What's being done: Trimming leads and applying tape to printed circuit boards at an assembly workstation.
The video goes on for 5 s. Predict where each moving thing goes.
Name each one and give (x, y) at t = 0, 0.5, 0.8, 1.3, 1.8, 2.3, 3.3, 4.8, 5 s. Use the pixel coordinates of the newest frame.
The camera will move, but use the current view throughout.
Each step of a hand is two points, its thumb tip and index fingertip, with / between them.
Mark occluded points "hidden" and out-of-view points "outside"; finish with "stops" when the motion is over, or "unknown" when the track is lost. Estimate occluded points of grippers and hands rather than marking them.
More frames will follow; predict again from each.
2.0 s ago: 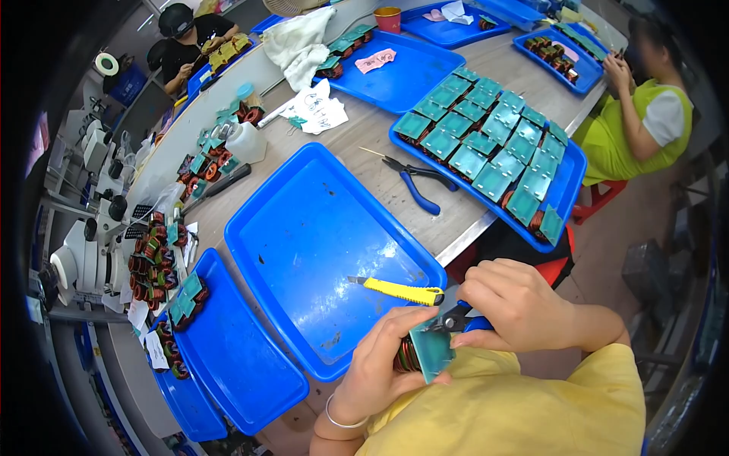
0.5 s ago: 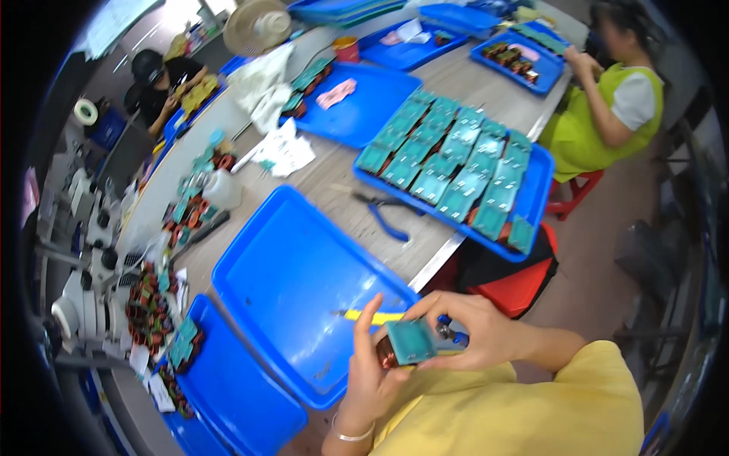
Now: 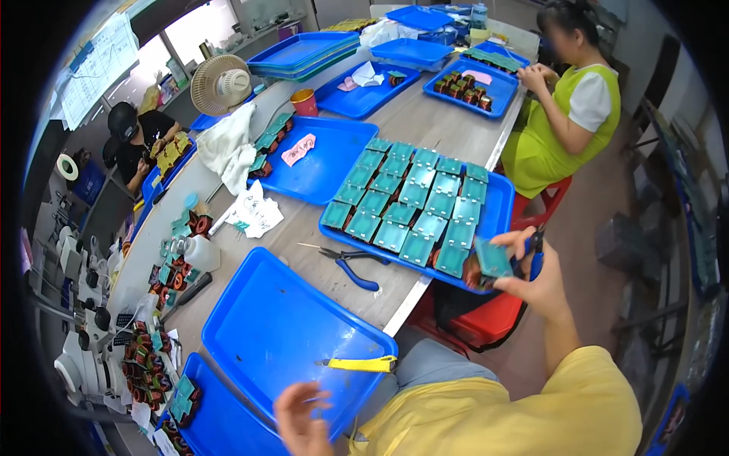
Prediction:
green circuit board with copper coil: (491, 261) (420, 365) (419, 389) (429, 404) (427, 398) (412, 390) (516, 222) (476, 251) (476, 251)
green circuit board with copper coil: hidden hidden hidden hidden hidden hidden (177, 416) (344, 396) (353, 399)
blue-handled flush cutters: (535, 251) (478, 338) (460, 347) (469, 361) (460, 360) (480, 346) hidden (428, 329) (424, 347)
left hand: (326, 411)/(302, 380) (432, 389)/(391, 348) (431, 405)/(385, 370) (447, 417)/(400, 384) (442, 412)/(401, 380) (424, 403)/(385, 373) (195, 417)/(179, 414) (363, 403)/(341, 377) (371, 408)/(347, 383)
right hand: (492, 284)/(519, 256) (456, 396)/(463, 339) (455, 375)/(472, 330) (464, 384)/(487, 341) (457, 380)/(480, 341) (461, 388)/(470, 344) (509, 228)/(507, 208) (430, 346)/(414, 328) (399, 393)/(394, 351)

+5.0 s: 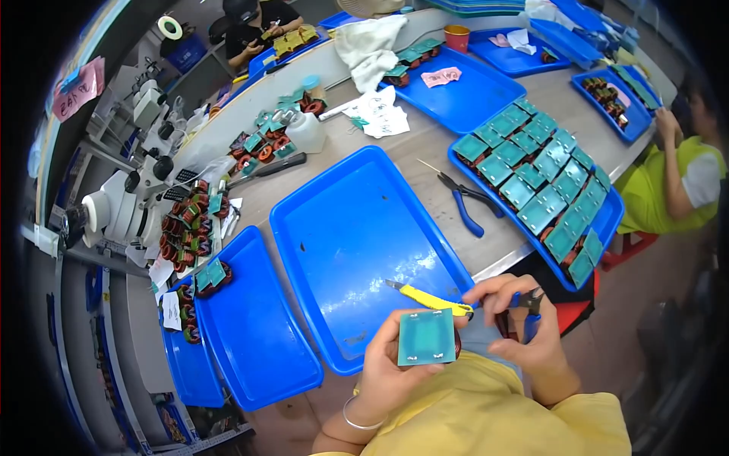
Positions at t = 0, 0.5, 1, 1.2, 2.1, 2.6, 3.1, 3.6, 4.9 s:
green circuit board with copper coil: (427, 337) (433, 350) (437, 352) (438, 358) (414, 355) (393, 351) (404, 359) (408, 361) (396, 352)
blue-handled flush cutters: (530, 311) (504, 306) (496, 319) (472, 323) (417, 295) (493, 312) (491, 352) (487, 356) (467, 352)
yellow utility knife: (431, 300) (431, 300) (431, 300) (431, 300) (431, 300) (463, 318) (463, 354) (459, 353) (437, 348)
left hand: (441, 353)/(429, 317) (439, 371)/(439, 330) (453, 380)/(437, 335) (458, 383)/(436, 336) (428, 378)/(420, 334) (407, 375)/(409, 333) (420, 390)/(395, 331) (439, 389)/(402, 335) (426, 377)/(391, 332)
right hand: (483, 348)/(498, 303) (464, 351)/(470, 311) (464, 333)/(466, 311) (461, 338)/(462, 318) (422, 306)/(425, 284) (467, 340)/(445, 302) (471, 374)/(440, 346) (468, 372)/(437, 342) (456, 363)/(419, 336)

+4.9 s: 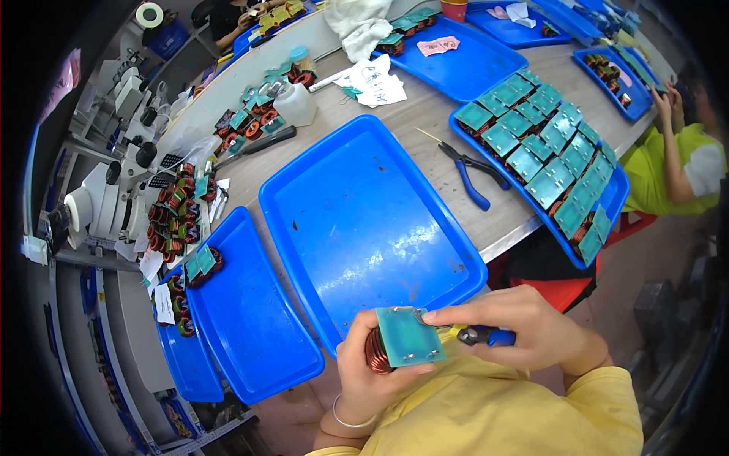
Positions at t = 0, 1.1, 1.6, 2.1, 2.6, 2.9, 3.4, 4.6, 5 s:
green circuit board with copper coil: (406, 339) (412, 335) (417, 334) (414, 336) (406, 333) (409, 337) (390, 339) (162, 355) (178, 335)
blue-handled flush cutters: (484, 336) (504, 335) (503, 331) (503, 334) (515, 333) (501, 338) (525, 308) (468, 246) (467, 249)
yellow utility knife: (451, 333) (471, 333) (470, 325) (470, 331) (483, 329) (468, 333) (491, 313) (469, 279) (467, 280)
left hand: (439, 365)/(398, 315) (442, 364)/(405, 309) (451, 357)/(409, 309) (444, 369)/(406, 310) (434, 366)/(405, 311) (437, 368)/(407, 313) (370, 369)/(422, 313) (170, 342)/(165, 346) (189, 335)/(175, 329)
right hand: (471, 348)/(432, 320) (479, 347)/(446, 315) (478, 342)/(447, 316) (478, 345)/(444, 321) (487, 338)/(460, 302) (476, 346)/(443, 320) (495, 334)/(466, 290) (457, 268)/(441, 239) (452, 270)/(437, 241)

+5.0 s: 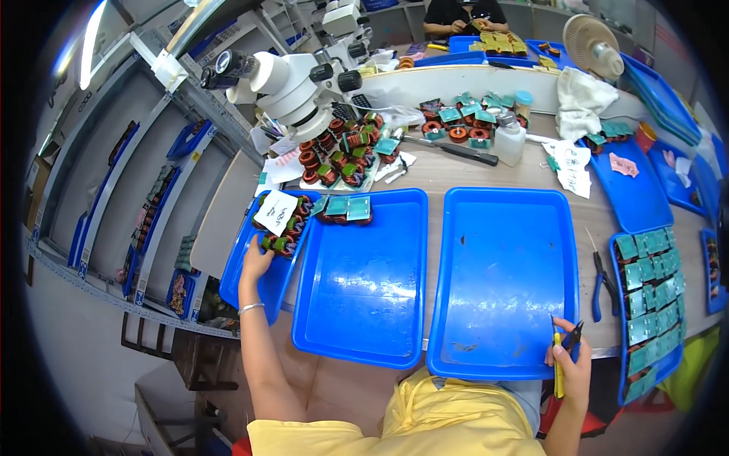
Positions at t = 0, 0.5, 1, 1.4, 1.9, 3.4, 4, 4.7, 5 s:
green circuit board with copper coil: (336, 209) (350, 207) (494, 325) (521, 348) (530, 358) (427, 317) (485, 365) (490, 382) (489, 376)
blue-handled flush cutters: (572, 341) (566, 344) (540, 332) (593, 342) (592, 344) (521, 299) stops
yellow utility knife: (558, 363) (554, 362) (551, 355) (549, 348) (549, 348) (532, 342) (532, 413) (519, 418) (511, 412)
left hand: (276, 248)/(267, 234) (375, 228)/(368, 200) (491, 354)/(494, 285) (513, 377)/(523, 320) (510, 381)/(522, 339) (417, 321)/(435, 296) (490, 396)/(489, 355) (493, 422)/(499, 370) (498, 406)/(502, 365)
right hand: (554, 349)/(556, 322) (547, 350)/(551, 324) (531, 347)/(540, 317) (554, 360)/(568, 312) (548, 370)/(564, 319) (530, 331)/(542, 312) (522, 416)/(510, 388) (517, 425)/(504, 400) (519, 421)/(506, 395)

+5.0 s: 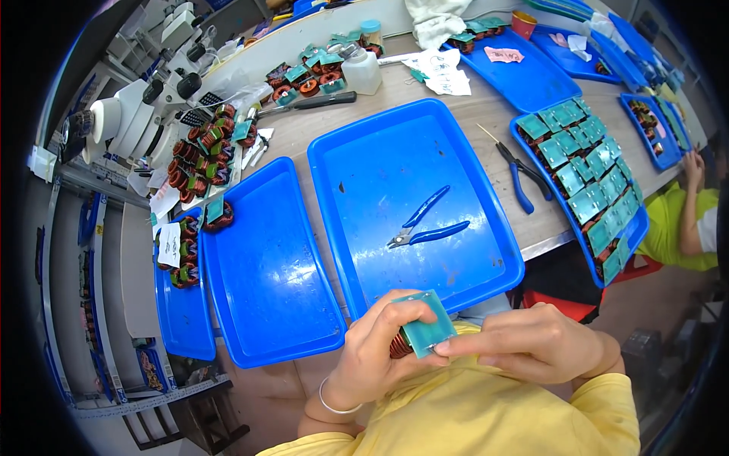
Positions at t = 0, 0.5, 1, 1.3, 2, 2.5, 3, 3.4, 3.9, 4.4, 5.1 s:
yellow utility knife: (469, 358) (479, 330) (475, 359) (476, 359) (475, 352) (476, 355) (474, 355) (471, 347) (473, 352) stops
left hand: (451, 356)/(426, 311) (447, 341)/(425, 305) (452, 355)/(431, 310) (455, 359)/(434, 311) (452, 346)/(426, 303) (451, 358)/(429, 311) (448, 350)/(430, 308) (445, 339)/(421, 300) (445, 355)/(426, 310) (448, 362)/(428, 312) (444, 347)/(428, 308)
right hand: (482, 366)/(444, 349) (489, 342)/(462, 321) (485, 362)/(445, 346) (485, 367)/(446, 348) (481, 358)/(447, 335) (481, 363)/(446, 342) (484, 363)/(446, 342) (479, 353)/(444, 329) (480, 358)/(446, 336) stops

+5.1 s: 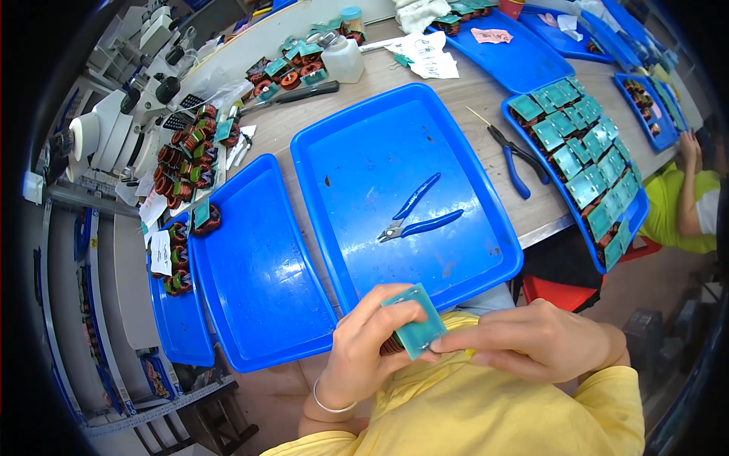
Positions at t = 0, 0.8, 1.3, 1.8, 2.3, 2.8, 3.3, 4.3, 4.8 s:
green circuit board with copper coil: (415, 323) (416, 319) (386, 305) (362, 285) (373, 296) (361, 301) (368, 274) (418, 329) (420, 343)
yellow utility knife: (468, 355) (492, 316) (428, 271) stops
lime green toothbrush: hidden hidden hidden hidden hidden (462, 131) (478, 233) (474, 265) (400, 337)
blue plastic tray: (401, 199) (401, 199) (401, 199) (404, 196) (392, 201) (382, 215) stops
left hand: (440, 347)/(419, 308) (440, 341)/(414, 305) (399, 314)/(379, 290) (372, 288)/(353, 269) (384, 299)/(370, 283) (373, 303)/(354, 285) (389, 280)/(331, 243) (424, 346)/(417, 308) (443, 353)/(434, 318)
right hand: (480, 362)/(440, 343) (481, 324)/(452, 295) (426, 235)/(417, 216) (492, 174)/(491, 152) (472, 172)/(462, 167) (483, 168)/(489, 159) (500, 263)/(499, 251) (503, 288)/(494, 269) (444, 343)/(437, 326)

